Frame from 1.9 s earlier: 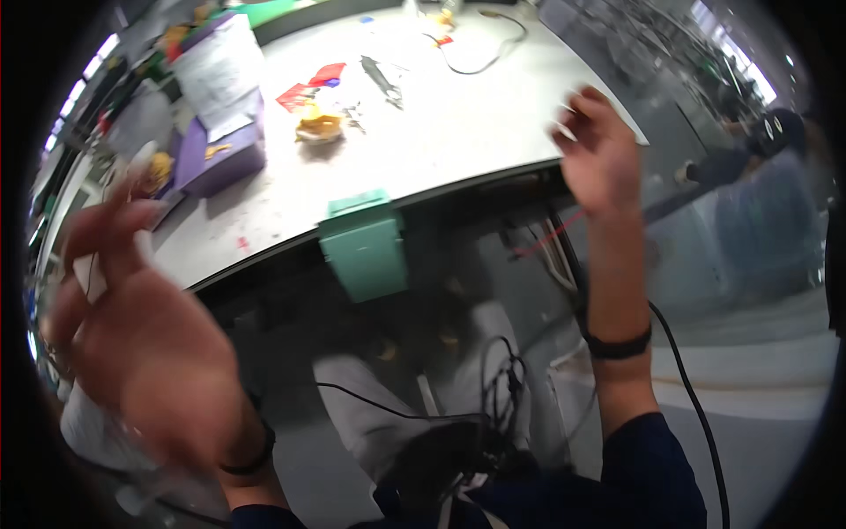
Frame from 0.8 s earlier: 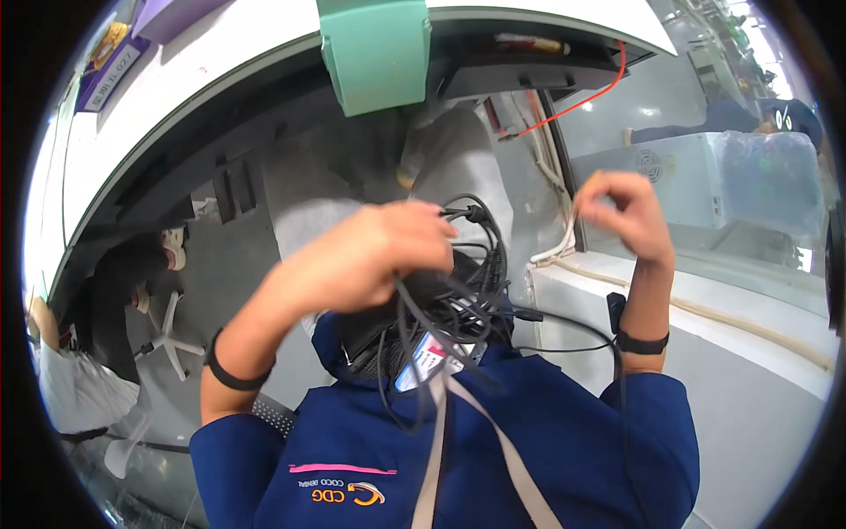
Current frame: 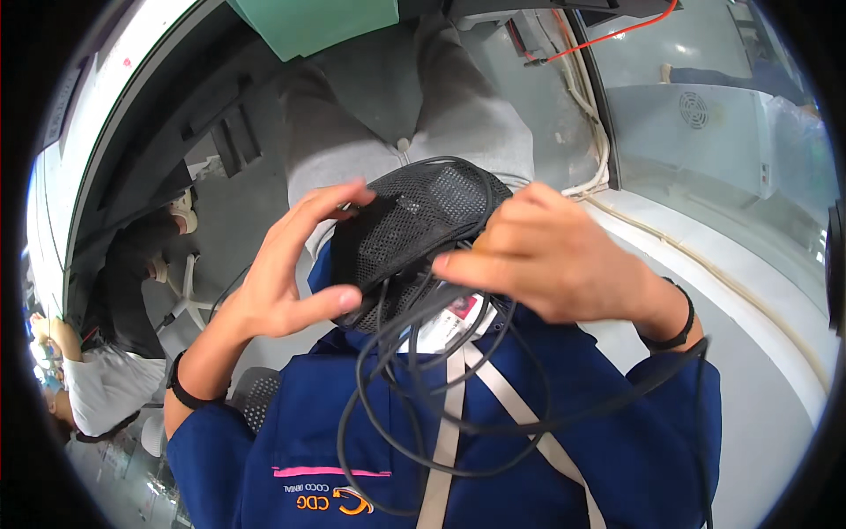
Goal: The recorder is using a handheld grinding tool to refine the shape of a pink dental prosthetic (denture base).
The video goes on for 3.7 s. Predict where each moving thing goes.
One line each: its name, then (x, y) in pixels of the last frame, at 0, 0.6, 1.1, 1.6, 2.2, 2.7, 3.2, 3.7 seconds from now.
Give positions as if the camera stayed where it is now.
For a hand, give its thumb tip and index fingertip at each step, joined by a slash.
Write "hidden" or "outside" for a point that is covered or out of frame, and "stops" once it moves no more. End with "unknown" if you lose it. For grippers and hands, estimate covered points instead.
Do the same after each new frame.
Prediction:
left hand: (369, 307)/(367, 208) (399, 247)/(377, 248) (394, 271)/(373, 269) (351, 226)/(341, 218) (367, 254)/(357, 251) unknown
right hand: (494, 288)/(454, 274) (453, 275)/(431, 245) (436, 232)/(423, 206) (409, 197)/(403, 163) (434, 226)/(447, 206) unknown

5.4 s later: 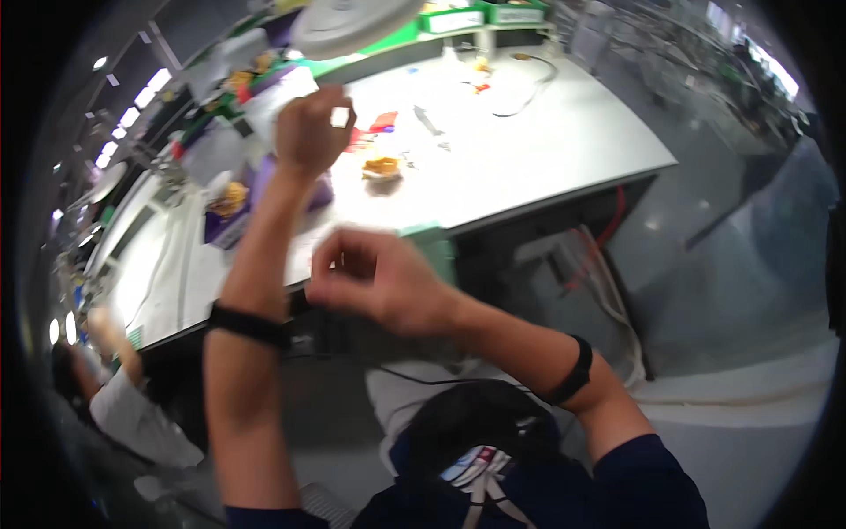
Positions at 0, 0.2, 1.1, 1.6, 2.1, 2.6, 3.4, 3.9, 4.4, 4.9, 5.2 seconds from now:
dark grey handheld grinding tool: (427, 122) (427, 122) (427, 122) (431, 132) (423, 96) (469, 117) (456, 96) (458, 92) (486, 47) (443, 54) (526, 36)
thin metal grinding bur: hidden hidden hidden hidden (456, 132) (428, 178) (402, 141) (411, 127) (431, 83) (379, 94) (495, 58)
left hand: (348, 107)/(341, 110) (474, 182)/(468, 180) (609, 280)/(598, 280) (384, 147)/(379, 147) (406, 126)/(403, 130) (383, 167)/(400, 185) (372, 141)/(371, 146) (377, 105)/(380, 111) (339, 63)/(345, 76) (260, 64)/(284, 68) (389, 122)/(397, 125)
right hand: (325, 273)/(332, 267) (527, 70)/(528, 75) (532, 139)/(531, 137) (432, 129)/(455, 130) (421, 101)/(430, 119) (461, 116)/(453, 143) (456, 91)/(443, 104) (462, 82)/(446, 98) (493, 33)/(474, 50) (445, 54)/(426, 63) (554, 7)/(517, 5)

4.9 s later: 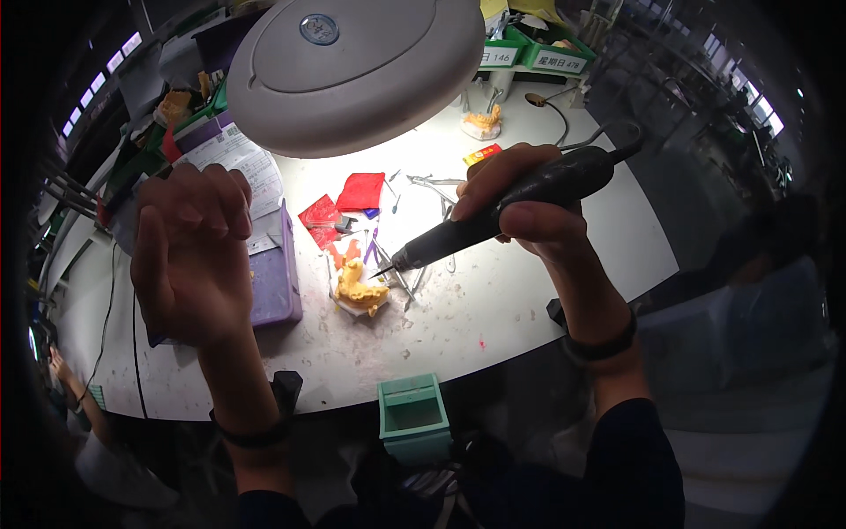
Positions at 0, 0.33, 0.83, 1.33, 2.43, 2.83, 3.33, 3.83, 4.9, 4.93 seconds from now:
dark grey handheld grinding tool: (508, 210) (630, 196) (625, 119) (506, 172) (440, 204) (498, 219) (503, 246) (528, 246) stops
thin metal grinding bur: (379, 272) (579, 207) hidden hidden hidden hidden hidden hidden (602, 264) (602, 264)
left hand: (143, 215)/(191, 218) (391, 305)/(400, 294) (561, 368)/(556, 335) (591, 342)/(562, 336) (542, 352)/(587, 337) (534, 401)/(576, 356) (133, 230)/(160, 235) (220, 163)/(227, 176) (233, 128)/(238, 126) (242, 120)/(248, 114)
right hand: (516, 223)/(465, 201) (696, 171)/(663, 163) (633, 108)/(615, 104) (504, 165)/(503, 156) (439, 214)/(444, 198) (478, 219)/(481, 196) (521, 231)/(506, 218) (428, 272)/(427, 264) (373, 425)/(324, 339) (360, 431)/(307, 354)

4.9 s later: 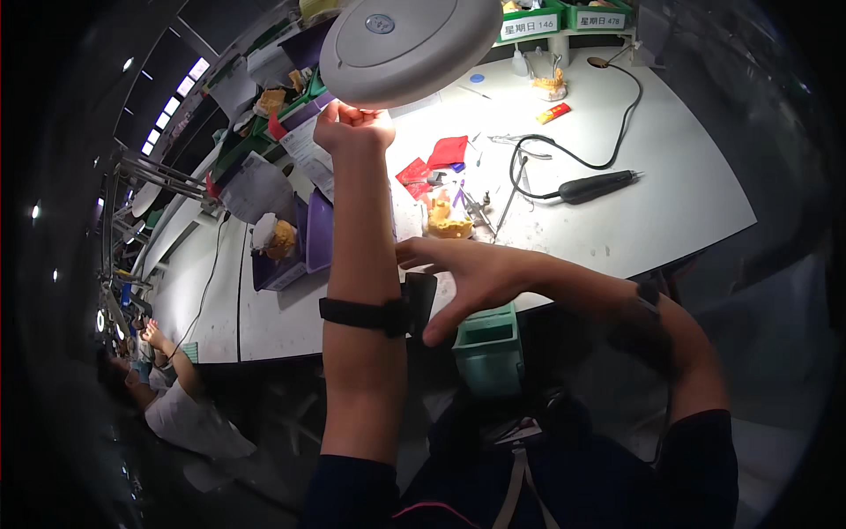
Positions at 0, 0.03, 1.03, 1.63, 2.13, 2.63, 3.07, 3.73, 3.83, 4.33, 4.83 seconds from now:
dark grey handheld grinding tool: (596, 186) (596, 186) (596, 186) (596, 186) (596, 186) (596, 186) (600, 185) (574, 187) (572, 190) (518, 169) (531, 149)
thin metal grinding bur: (641, 173) (641, 173) hidden hidden hidden hidden hidden (579, 243) (578, 245) (558, 222) (533, 197)
left hand: (328, 107)/(332, 104) (335, 100)/(339, 95) (434, 142)/(427, 147) (441, 136)/(439, 149) (453, 139)/(453, 154) (460, 145)/(462, 159) (462, 207)/(451, 212) (440, 236)/(435, 241) (441, 236)/(437, 243) (639, 282)/(677, 260) (587, 257)/(609, 230)
right hand: (444, 333)/(410, 259) (430, 337)/(393, 272) (285, 255)/(330, 297) (363, 339)/(319, 302) (392, 372)/(374, 367) (418, 336)/(398, 333) (603, 195)/(598, 174) (568, 173)/(567, 188) (564, 177)/(565, 191) (517, 161)/(526, 168) (522, 129)/(520, 147)

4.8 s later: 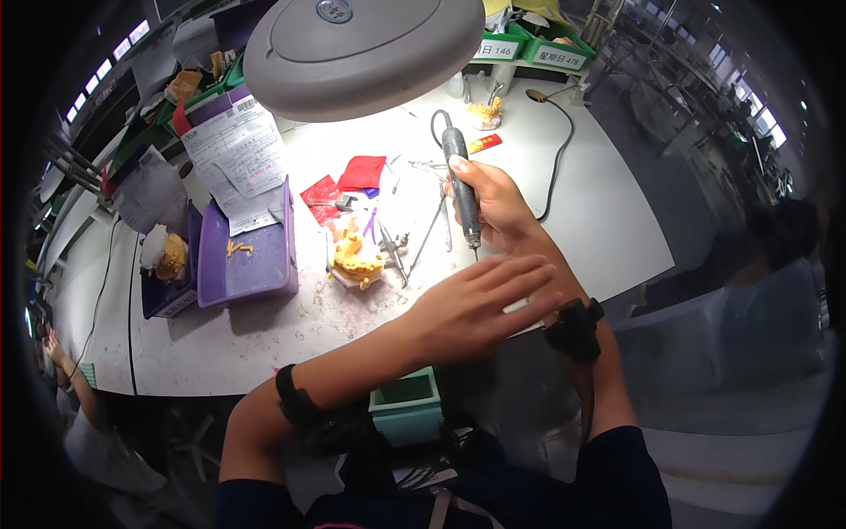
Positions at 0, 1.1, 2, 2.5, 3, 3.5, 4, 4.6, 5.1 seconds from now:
dark grey handheld grinding tool: (463, 185) (446, 171) (486, 147) (485, 152) (484, 156) (478, 157) (477, 158) (482, 155) (490, 150)
yellow dental model on metal articulator: (357, 258) (357, 258) (362, 266) (419, 193) stops
thin metal grinding bur: (476, 257) (373, 206) hidden hidden hidden hidden hidden hidden hidden
left hand: (517, 313)/(548, 290) (386, 210)/(380, 208) (346, 298)/(373, 249) (390, 211)/(387, 191) (457, 454)/(450, 454) (424, 503)/(423, 505) (497, 495)/(481, 476) (394, 256)/(391, 252) (397, 232)/(394, 230)
right hand: (457, 161)/(450, 180) (488, 119)/(455, 154) (515, 112)/(486, 141) (508, 115)/(482, 146) (506, 119)/(480, 151) (513, 120)/(486, 147) (524, 113)/(488, 139) (519, 113)/(484, 143) (515, 110)/(482, 143)

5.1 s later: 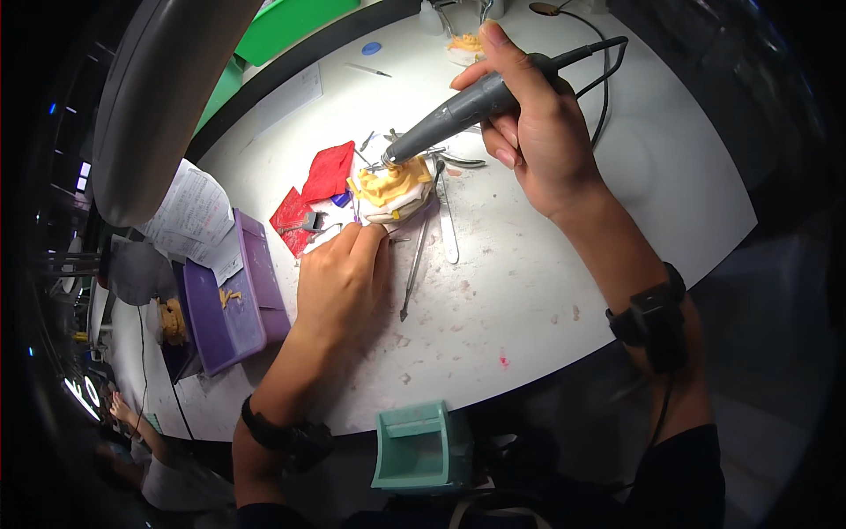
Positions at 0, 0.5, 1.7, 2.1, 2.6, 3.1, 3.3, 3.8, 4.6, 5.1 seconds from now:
dark grey handheld grinding tool: (469, 107) (468, 113) (431, 178) (419, 196) (455, 315) (454, 178) (484, 146) (443, 106) (486, 42) (444, 182)
pink denture base: (320, 266) (320, 266) (320, 266) (320, 266) (320, 266) hidden hidden hidden hidden (356, 258)
small metal grinding bur: hidden (394, 246) (345, 252) (338, 261) (353, 190) (376, 108) (387, 76) (380, 67) (371, 55) (324, 131)
left hand: (384, 244)/(379, 244) (378, 260)/(378, 245) (343, 265)/(327, 274) (353, 267)/(335, 269) (435, 366)/(429, 353) (334, 272)/(325, 252) (336, 274)/(343, 243) (610, 316)/(567, 333) (563, 348)/(530, 369) (369, 277)/(377, 227)
right hand: (491, 28)/(458, 96) (504, 29)/(461, 98) (494, 74)/(449, 147) (468, 96)/(435, 163) (438, 376)/(393, 333) (375, 195)/(387, 135) (388, 144)/(406, 89) (408, 64)/(439, 29) (421, 15)/(421, 34) (365, 178)/(368, 130)

